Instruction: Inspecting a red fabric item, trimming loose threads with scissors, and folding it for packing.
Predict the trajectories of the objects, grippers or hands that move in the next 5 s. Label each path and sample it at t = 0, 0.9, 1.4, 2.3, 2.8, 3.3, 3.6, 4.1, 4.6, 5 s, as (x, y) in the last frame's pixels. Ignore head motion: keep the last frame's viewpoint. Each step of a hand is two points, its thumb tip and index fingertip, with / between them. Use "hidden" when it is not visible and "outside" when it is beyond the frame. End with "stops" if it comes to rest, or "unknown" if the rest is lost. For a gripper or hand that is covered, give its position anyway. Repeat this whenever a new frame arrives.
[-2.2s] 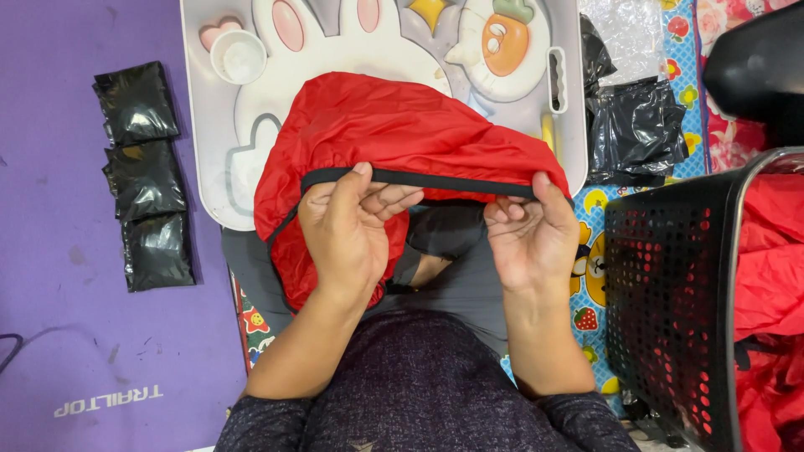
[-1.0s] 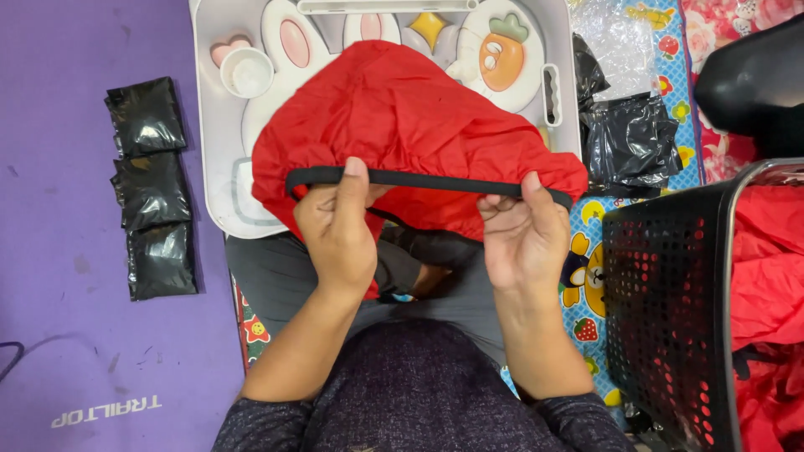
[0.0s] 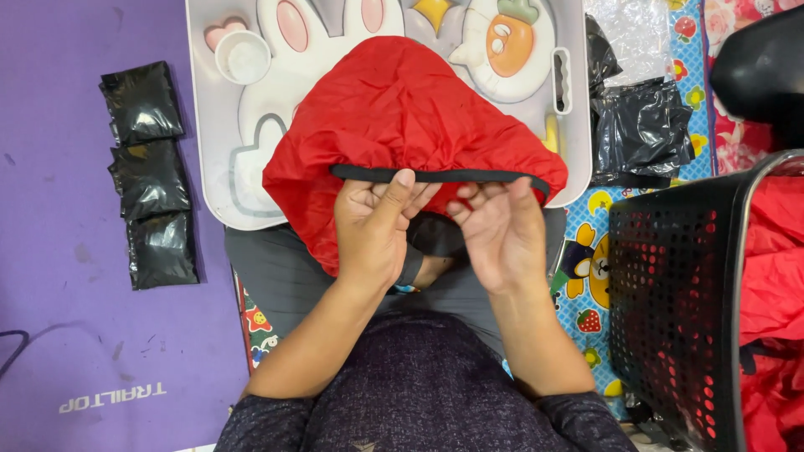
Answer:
red fabric cover with black elastic trim: (402, 132) (412, 141) (415, 144) (403, 147) (409, 149) stops
left hand: (405, 174)/(402, 162) (427, 176)/(421, 185) (432, 185)/(425, 191) (418, 183)/(410, 158) (453, 204)/(441, 180) (439, 205)/(428, 165) (449, 209)/(433, 164) (449, 213)/(434, 169) (444, 202)/(425, 163) (434, 194)/(425, 171)
right hand: (529, 178)/(493, 168) (465, 189)/(459, 162) (446, 204)/(451, 167) (488, 181)/(465, 190) (480, 192)/(473, 201) (471, 187)/(464, 194) (477, 182)/(469, 191) (470, 187)/(464, 193) (484, 175)/(472, 194) (471, 188)/(469, 190)

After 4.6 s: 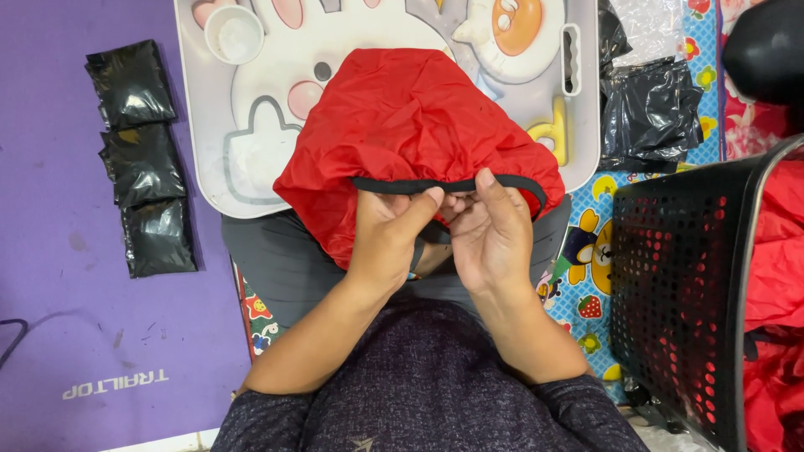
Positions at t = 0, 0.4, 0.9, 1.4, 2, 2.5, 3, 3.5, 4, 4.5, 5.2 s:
left hand: (444, 196)/(425, 155) (435, 187)/(425, 163) (390, 170)/(417, 194) (401, 159)/(432, 190) (432, 166)/(430, 165) (438, 164)/(427, 163) (433, 179)/(429, 174) (432, 180)/(429, 177) (425, 175)/(426, 174) (426, 178)/(425, 171) (432, 171)/(427, 169)
right hand: (487, 168)/(474, 188) (473, 182)/(471, 183) (505, 175)/(509, 191) (518, 181)/(526, 200) (506, 171)/(510, 190) (461, 200)/(480, 184) (454, 178)/(457, 180) (466, 186)/(474, 171) (476, 180)/(479, 171) (470, 176)/(466, 170) (463, 180)/(465, 174)

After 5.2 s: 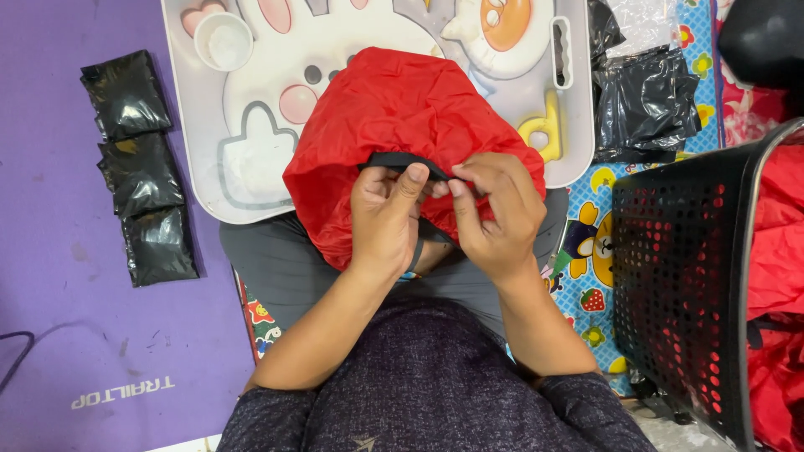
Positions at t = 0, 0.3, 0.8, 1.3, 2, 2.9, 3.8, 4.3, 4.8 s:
pink-handled scissors: hidden hidden hidden hidden hidden hidden (542, 284) (545, 279) (613, 249)
left hand: (422, 167)/(417, 166) (422, 168)/(419, 165) (425, 172)/(424, 166) (425, 180)/(420, 171) (430, 180)/(422, 176) (429, 180)/(418, 170) (394, 175)/(388, 154) (394, 166)/(395, 158) (406, 170)/(412, 172)
right hand: (452, 176)/(454, 169) (449, 176)/(449, 167) (454, 171)/(453, 176) (447, 168)/(446, 168) (448, 165)/(447, 169) (433, 167)/(440, 163) (558, 270)/(572, 267) (538, 290)/(545, 293) (579, 277)/(588, 269)

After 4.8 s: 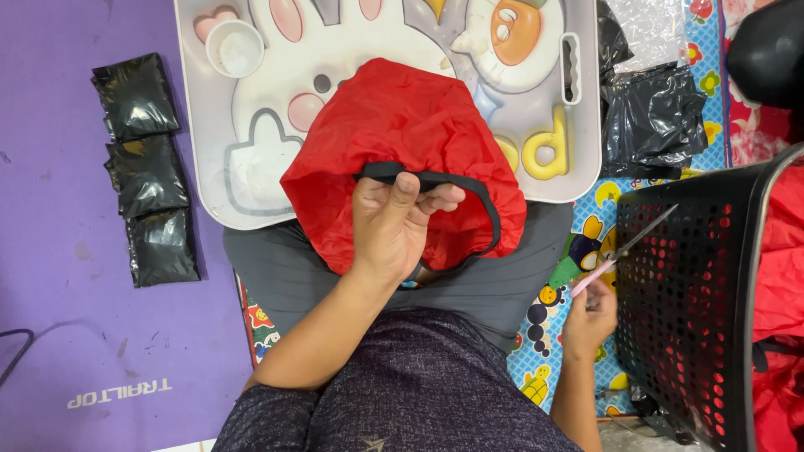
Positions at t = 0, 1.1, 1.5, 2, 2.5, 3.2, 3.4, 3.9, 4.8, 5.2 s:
pink-handled scissors: (613, 260) (498, 235) (499, 232) (496, 244) (497, 247) (498, 245) (499, 242) (501, 247) (497, 247) (495, 243)
right hand: (579, 287)/(588, 280) (510, 267)/(524, 254) (517, 260)/(525, 249) (498, 294)/(511, 272) (507, 294)/(514, 269) (510, 288)/(519, 268) (514, 282)/(522, 267) (513, 282)/(521, 266) (503, 290)/(512, 266) (505, 281)/(516, 267)

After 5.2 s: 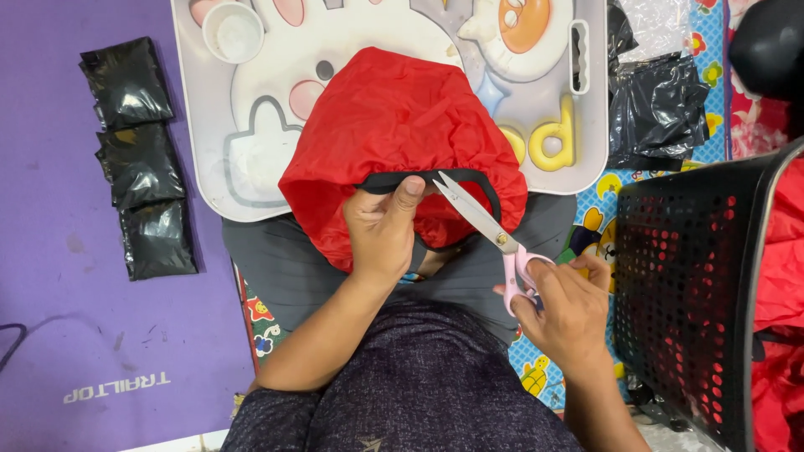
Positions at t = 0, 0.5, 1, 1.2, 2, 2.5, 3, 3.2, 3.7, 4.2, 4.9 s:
pink-handled scissors: (502, 240) (536, 241) (499, 244) (497, 243) (496, 240) (513, 240) (489, 243) (499, 241) (488, 250) (502, 249) (485, 247)
right hand: (512, 278)/(523, 264) (505, 285)/(536, 272) (490, 286)/(510, 272) (486, 289)/(509, 273) (492, 285)/(510, 275) (491, 290)/(517, 274) (480, 290)/(504, 273) (491, 291)/(509, 279) (478, 296)/(500, 284) (490, 289)/(516, 279) (482, 291)/(502, 278)

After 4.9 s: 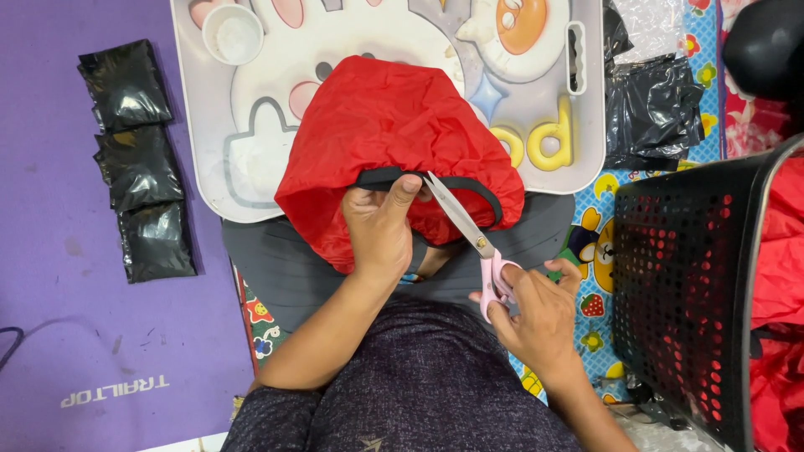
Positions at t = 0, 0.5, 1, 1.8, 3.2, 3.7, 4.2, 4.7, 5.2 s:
red fabric cover with black elastic trim: (396, 151) (392, 149) (389, 148) (389, 149) (399, 148) (398, 147) (371, 105) (370, 118) (366, 116)
pink-handled scissors: (482, 244) (513, 240) (492, 237) (519, 236) (498, 238) (515, 233) (613, 231) hidden hidden
left hand: (415, 182)/(408, 182) (403, 160)/(402, 183) (409, 160)/(405, 187) (412, 163)/(413, 184) (413, 179)/(408, 169) (425, 164)/(405, 149) (380, 53)/(356, 43) (389, 115)/(386, 100) (409, 155)/(400, 139)
right hand: (480, 288)/(500, 274) (505, 279)/(518, 263) (504, 271)/(515, 255) (517, 284)/(528, 268) (512, 281)/(520, 265) (519, 283)/(523, 263) (582, 254)/(603, 251) (553, 266)/(548, 260) (480, 232)/(463, 203)

